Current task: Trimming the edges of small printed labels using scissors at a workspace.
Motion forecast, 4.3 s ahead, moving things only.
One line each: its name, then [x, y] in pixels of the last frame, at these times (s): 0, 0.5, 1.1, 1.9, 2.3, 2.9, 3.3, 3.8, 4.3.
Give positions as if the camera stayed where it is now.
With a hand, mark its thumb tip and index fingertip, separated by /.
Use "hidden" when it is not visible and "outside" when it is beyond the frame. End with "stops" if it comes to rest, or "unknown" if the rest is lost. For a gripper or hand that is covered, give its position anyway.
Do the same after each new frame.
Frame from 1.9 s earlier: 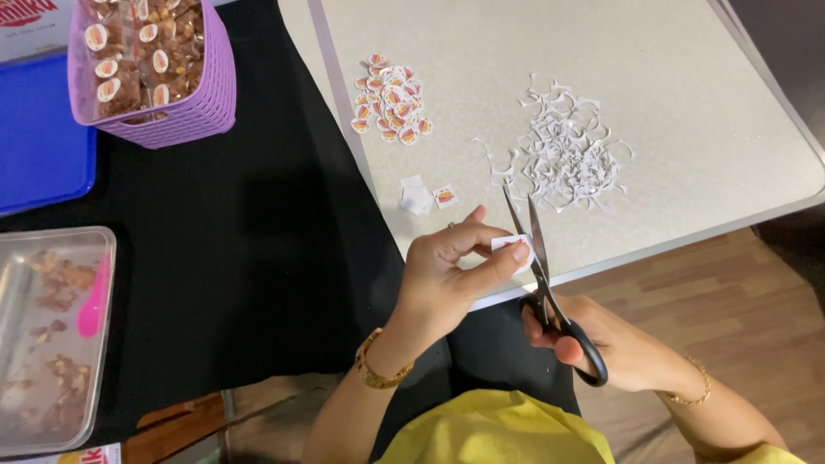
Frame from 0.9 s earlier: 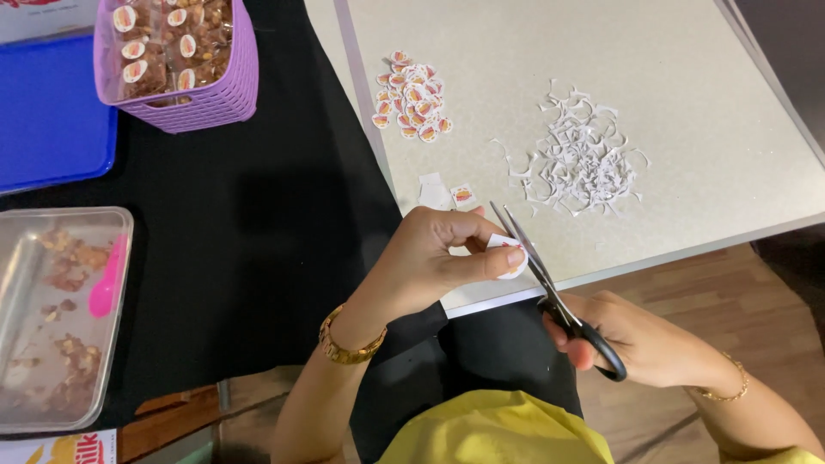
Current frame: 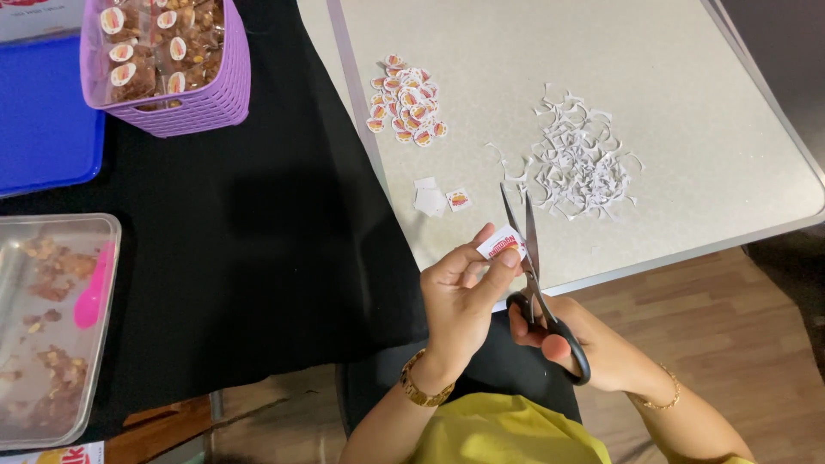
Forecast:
small printed label: [503, 246] [488, 239] [485, 245] [482, 243] [485, 245] [499, 252] [502, 250] [498, 257] [493, 259]
left hand: [513, 257]/[511, 268] [499, 250]/[495, 264] [496, 256]/[488, 267] [493, 248]/[489, 265] [495, 250]/[493, 260] [509, 262]/[499, 275] [511, 262]/[498, 277] [506, 267]/[494, 280] [500, 271]/[491, 280]
right hand: [565, 339]/[535, 345] [551, 328]/[529, 338] [557, 335]/[545, 342] [550, 338]/[542, 347] [546, 336]/[559, 350] [562, 338]/[540, 345] [566, 337]/[543, 348] [569, 345]/[558, 353] [570, 348]/[561, 356]

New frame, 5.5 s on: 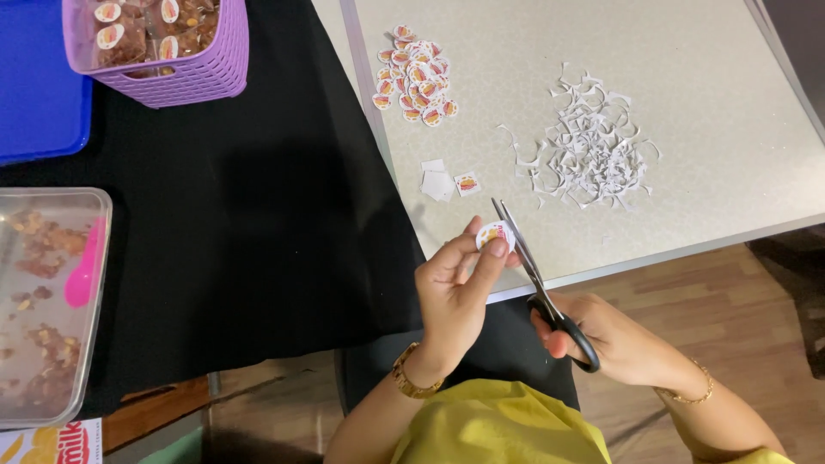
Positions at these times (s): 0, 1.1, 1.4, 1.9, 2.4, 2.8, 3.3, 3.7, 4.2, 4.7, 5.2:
black-handled scissors: [538, 284] [540, 290] [541, 286] [542, 290] [545, 292] [546, 292] [556, 289] [548, 275] [574, 190] [565, 187] [580, 191]
small printed label: [495, 238] [493, 243] [511, 255] [505, 258] [504, 260] [510, 263] [514, 257] [504, 236] [437, 128] hidden hidden
left hand: [502, 247]/[501, 264] [499, 252]/[497, 261] [516, 261]/[514, 273] [510, 262]/[507, 271] [511, 266]/[499, 276] [515, 271]/[503, 281] [520, 264]/[496, 279] [514, 240]/[493, 256] [436, 129]/[436, 140] [421, 121]/[403, 105] [476, 188]/[473, 178]
right hand: [566, 341]/[561, 349] [558, 341]/[570, 351] [578, 345]/[546, 350] [577, 345]/[562, 352] [582, 350]/[568, 353] [589, 352]/[565, 355] [594, 345]/[585, 349] [557, 315]/[576, 327] [597, 199]/[553, 240] [601, 201]/[547, 243] [638, 201]/[568, 245]

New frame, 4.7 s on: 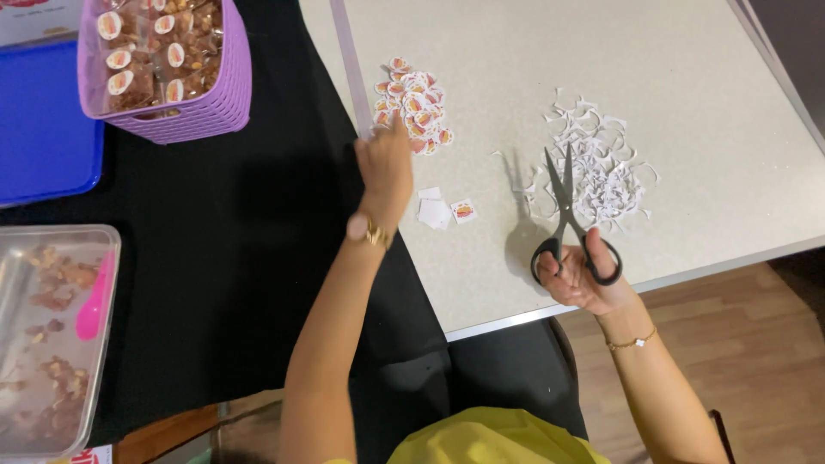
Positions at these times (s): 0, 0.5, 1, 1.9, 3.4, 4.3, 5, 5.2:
black-handled scissors: [566, 210] [581, 214] [582, 212] [621, 210] [580, 109] [548, 112] [505, 148] [510, 149]
small printed label: [464, 211] [464, 211] [464, 211] [473, 213] [461, 102] outside outside outside
left hand: [421, 146]/[404, 132] [477, 211]/[474, 201] [567, 187]/[577, 181] [477, 221]/[475, 197] [469, 117]/[469, 113] [460, 67]/[454, 65] [492, 96]/[472, 96] [498, 100]/[478, 103]
right hand: [602, 224]/[549, 266] [640, 224]/[571, 269] [642, 228]/[576, 273] [609, 233]/[563, 239] [539, 119]/[519, 125] [494, 144]/[499, 144] [505, 201]/[466, 207] [509, 206]/[467, 213]

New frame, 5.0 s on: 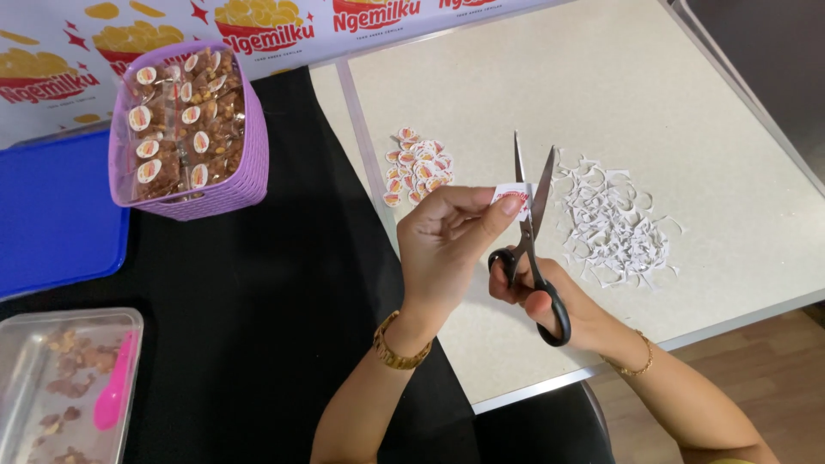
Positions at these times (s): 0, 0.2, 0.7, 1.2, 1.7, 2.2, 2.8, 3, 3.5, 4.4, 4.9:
black-handled scissors: [528, 238] [534, 239] [538, 246] [541, 251] [546, 259] [554, 265] [556, 264] [554, 268] [555, 275] [562, 284] [564, 290]
small printed label: [512, 201] [516, 204] [519, 211] [515, 214] [516, 215] [516, 217] [524, 213] [519, 209] [523, 216] [519, 227] [517, 233]
left hand: [516, 200]/[494, 195] [523, 205]/[501, 202] [528, 212]/[506, 210] [524, 213]/[504, 205] [522, 213]/[506, 202] [518, 220]/[507, 209] [527, 221]/[519, 200] [527, 218]/[528, 214] [517, 212]/[527, 220] [521, 223]/[526, 229] [516, 230]/[516, 246]
right hand: [537, 298]/[491, 290] [541, 303]/[493, 297] [537, 309]/[503, 308] [537, 313]/[524, 320] [546, 317]/[541, 326] [569, 316]/[563, 329] [563, 321]/[565, 334] [557, 321]/[564, 335] [557, 327]/[564, 338] [560, 340]/[583, 348] [558, 347]/[591, 356]

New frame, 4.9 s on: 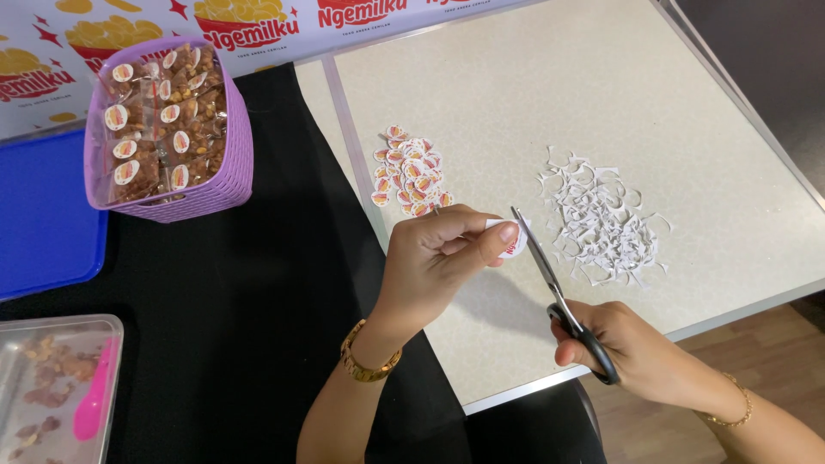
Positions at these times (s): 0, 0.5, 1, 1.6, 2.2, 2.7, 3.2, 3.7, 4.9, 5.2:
black-handled scissors: [557, 291] [558, 292] [557, 289] [558, 302] [570, 276] [567, 280] [565, 289] [568, 298] [558, 272] [558, 274]
small printed label: [508, 238] [526, 259] [528, 262] [518, 271] [541, 237] [537, 240] [526, 248] [523, 257] [533, 242] [531, 244]
left hand: [508, 234]/[508, 249] [531, 257]/[531, 263] [533, 261]/[534, 269] [524, 272]/[523, 280] [545, 241]/[551, 251] [544, 246]/[545, 252] [533, 255]/[533, 262] [529, 259]/[520, 277] [539, 248]/[537, 249] [537, 250]/[532, 259]
right hand: [550, 350]/[584, 358] [589, 348]/[567, 358] [589, 346]/[569, 360] [584, 354]/[588, 363] [589, 337]/[573, 352] [591, 339]/[576, 354] [589, 344]/[586, 358] [581, 353]/[595, 362] [588, 339]/[564, 345] [585, 337]/[566, 346]

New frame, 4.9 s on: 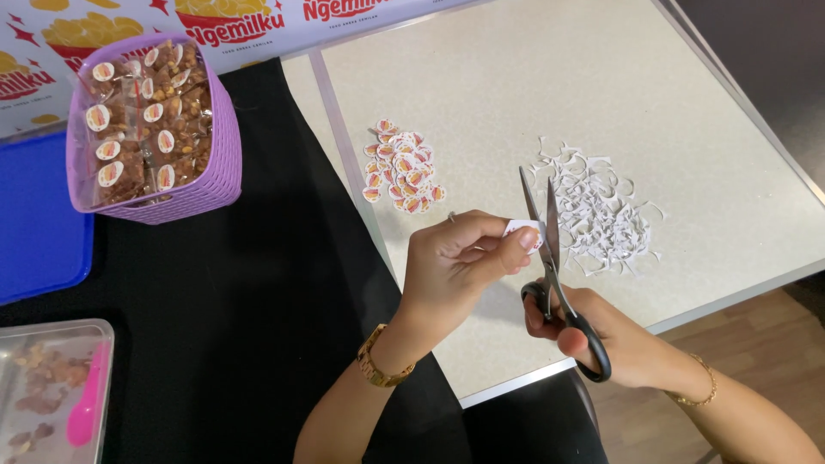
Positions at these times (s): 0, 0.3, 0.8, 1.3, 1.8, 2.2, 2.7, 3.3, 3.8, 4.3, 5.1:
black-handled scissors: [549, 266] [549, 268] [552, 283] [556, 295] [562, 273] [556, 272] [556, 277] [558, 284] [562, 289] [568, 300] [575, 311]
small printed label: [523, 236] [521, 238] [515, 250] [511, 260] [528, 229] [532, 242] [527, 244] [521, 251] [518, 258] [516, 270] [515, 284]
left hand: [529, 242]/[527, 244] [527, 244]/[522, 254] [519, 251]/[514, 266] [516, 264]/[511, 276] [523, 241]/[528, 236] [529, 243]/[532, 246] [526, 246]/[527, 252] [519, 252]/[521, 259] [520, 257]/[519, 262] [516, 269]/[516, 276] [521, 283]/[521, 289]
right hand: [580, 333]/[557, 338] [577, 331]/[559, 339] [579, 341]/[572, 347] [570, 340]/[593, 358] [585, 334]/[569, 347] [589, 336]/[563, 346] [584, 337]/[569, 347] [588, 344]/[575, 353] [572, 340]/[588, 354] [603, 340]/[599, 360] [587, 359]/[611, 372]

